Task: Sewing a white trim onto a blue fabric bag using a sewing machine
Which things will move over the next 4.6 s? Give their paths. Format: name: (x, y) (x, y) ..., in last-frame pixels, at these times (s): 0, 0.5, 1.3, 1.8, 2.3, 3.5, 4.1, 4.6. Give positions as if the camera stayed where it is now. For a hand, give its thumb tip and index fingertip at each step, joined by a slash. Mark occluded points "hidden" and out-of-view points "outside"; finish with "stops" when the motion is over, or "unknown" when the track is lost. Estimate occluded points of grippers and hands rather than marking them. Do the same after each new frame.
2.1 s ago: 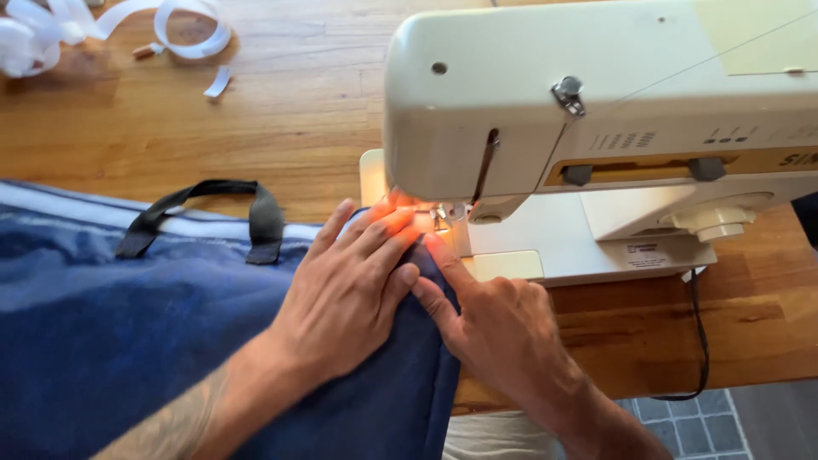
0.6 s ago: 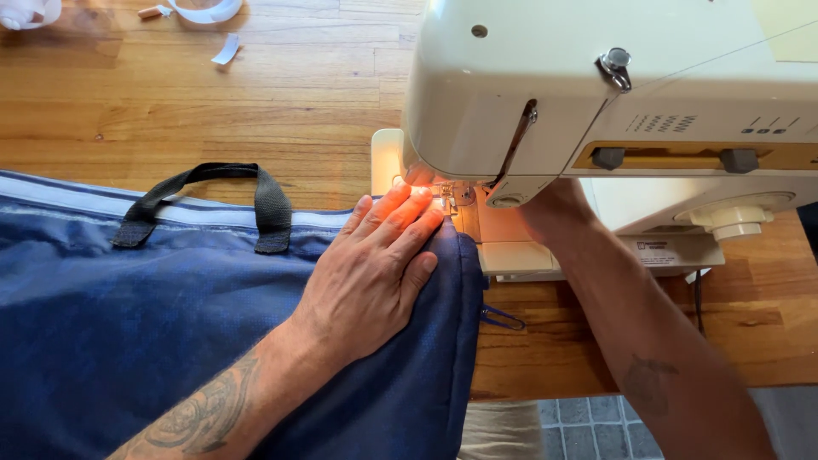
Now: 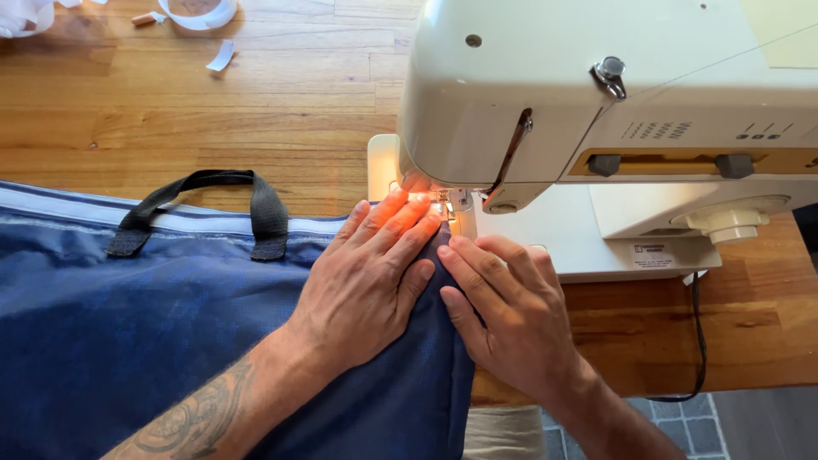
blue fabric bag with white trim and black handle: (215, 360) (211, 361) (211, 361) (219, 380) (212, 375) (212, 363) stops
right hand: (443, 286)/(441, 251) (448, 286)/(444, 245) (524, 302)/(448, 249) (471, 286)/(449, 252) (489, 280)/(450, 253) (474, 267)/(446, 243) (497, 196)/(523, 217) (467, 211)/(466, 214)

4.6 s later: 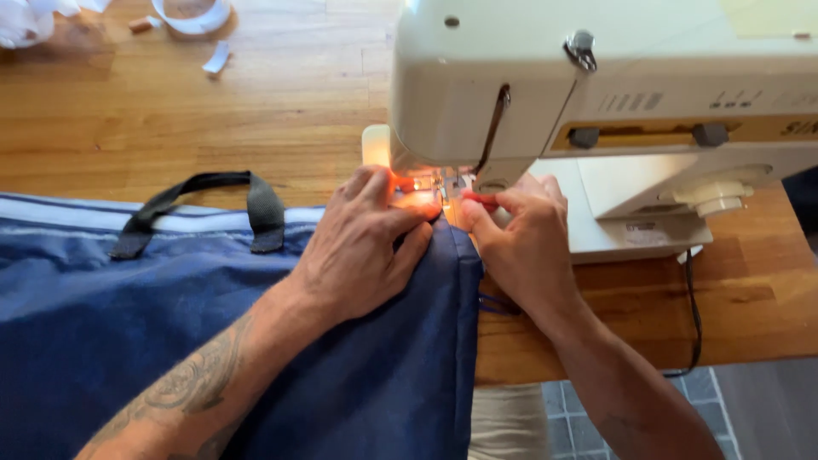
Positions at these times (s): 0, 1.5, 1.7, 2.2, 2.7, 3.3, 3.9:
left hand: (431, 225)/(438, 213) (439, 215)/(436, 204) (437, 215)/(438, 196) (440, 206)/(433, 199) (430, 208)/(425, 197) (435, 219)/(425, 231) (451, 268)/(441, 211)
right hand: (465, 203)/(464, 206) (438, 218)/(441, 212) (439, 218)/(442, 215) (448, 215)/(452, 211) (465, 249)/(440, 223) (467, 243)/(439, 222) (462, 253)/(444, 216)

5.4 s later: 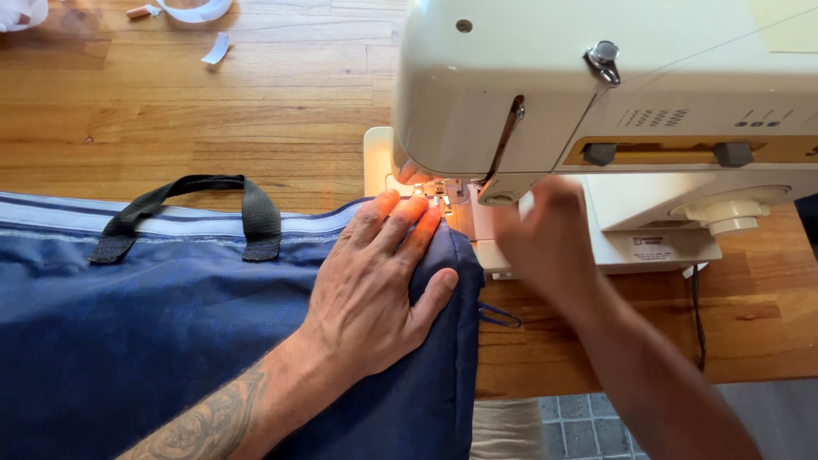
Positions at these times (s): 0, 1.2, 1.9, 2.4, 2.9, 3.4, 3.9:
blue fabric bag with white trim and black handle: (211, 365) (207, 355) (207, 358) (204, 362) (188, 391) (157, 405) (166, 402)
left hand: (454, 272)/(437, 213) (438, 281)/(436, 215) (440, 282)/(442, 222) (437, 284)/(435, 217) (438, 280)/(435, 224) (436, 284)/(428, 225) (439, 287)/(426, 220)
right hand: (513, 212)/(544, 220) (449, 273)/(440, 250) (452, 280)/(458, 230) (452, 284)/(446, 235) (458, 227)/(450, 221) (480, 214)/(442, 223) (468, 243)/(435, 228)

